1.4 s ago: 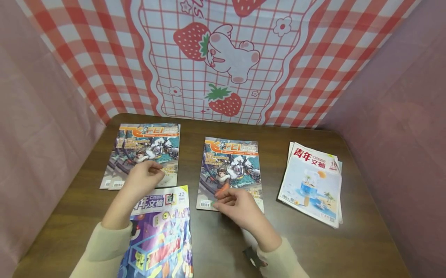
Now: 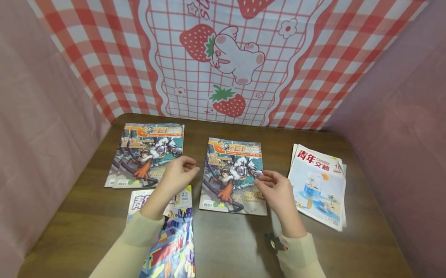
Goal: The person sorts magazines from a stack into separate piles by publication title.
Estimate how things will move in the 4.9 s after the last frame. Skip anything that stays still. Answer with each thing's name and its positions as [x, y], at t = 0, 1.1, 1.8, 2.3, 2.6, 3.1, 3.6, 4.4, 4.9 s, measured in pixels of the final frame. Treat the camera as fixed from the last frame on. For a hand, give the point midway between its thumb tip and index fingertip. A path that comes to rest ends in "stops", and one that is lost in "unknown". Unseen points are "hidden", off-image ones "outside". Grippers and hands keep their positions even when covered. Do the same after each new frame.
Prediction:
orange-titled magazine with fantasy cover: [234, 175] [234, 175] [233, 175] [235, 175] [235, 174] [234, 171] [232, 165] [215, 158] [193, 155]
left hand: [202, 165] [209, 164] [213, 167] [214, 169] [215, 165] [214, 162] [211, 159] [190, 151] [169, 150]
right hand: [262, 176] [266, 173] [266, 175] [266, 174] [266, 175] [265, 175] [264, 171] [249, 164] [228, 160]

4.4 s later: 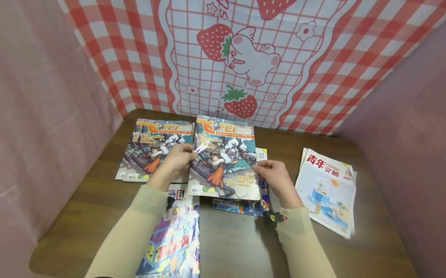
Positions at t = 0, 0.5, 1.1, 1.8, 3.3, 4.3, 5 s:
orange-titled magazine with fantasy cover: [224, 157] [204, 153] [181, 150] [171, 149] [166, 150] stops
left hand: [200, 149] [179, 147] [160, 147] [151, 143] [145, 147] [182, 139] [196, 151]
right hand: [258, 165] [237, 160] [213, 153] [203, 152] [199, 154] [212, 144] [239, 155]

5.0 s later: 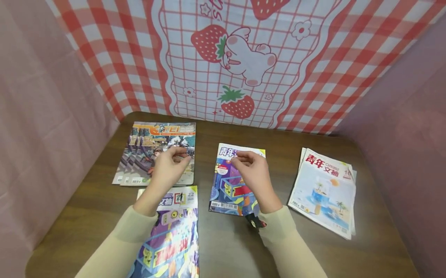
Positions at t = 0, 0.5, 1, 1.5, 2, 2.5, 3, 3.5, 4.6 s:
left hand: [193, 154] [197, 162] [199, 168] [205, 165] [208, 158] [211, 155] [217, 150] [224, 148] [222, 150]
right hand: [237, 157] [259, 170] [266, 178] [267, 180] [271, 184] [273, 188] [272, 192] [270, 197] [265, 201]

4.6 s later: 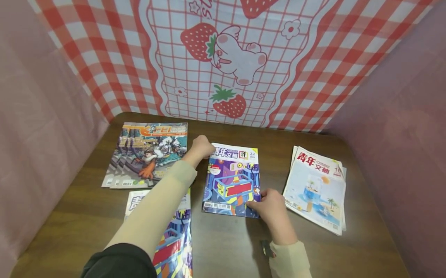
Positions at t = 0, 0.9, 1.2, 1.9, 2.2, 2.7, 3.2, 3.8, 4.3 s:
purple Youth Digest magazine: [232, 179] [233, 179] [233, 179] [234, 176] [236, 174] [231, 176] [224, 179] [211, 186] [200, 198]
left hand: [215, 150] [217, 154] [219, 155] [220, 152] [220, 151] [215, 151] [206, 154] [191, 160] [179, 169]
right hand: [258, 199] [258, 199] [259, 199] [260, 198] [262, 196] [261, 197] [254, 202] [243, 209] [233, 219]

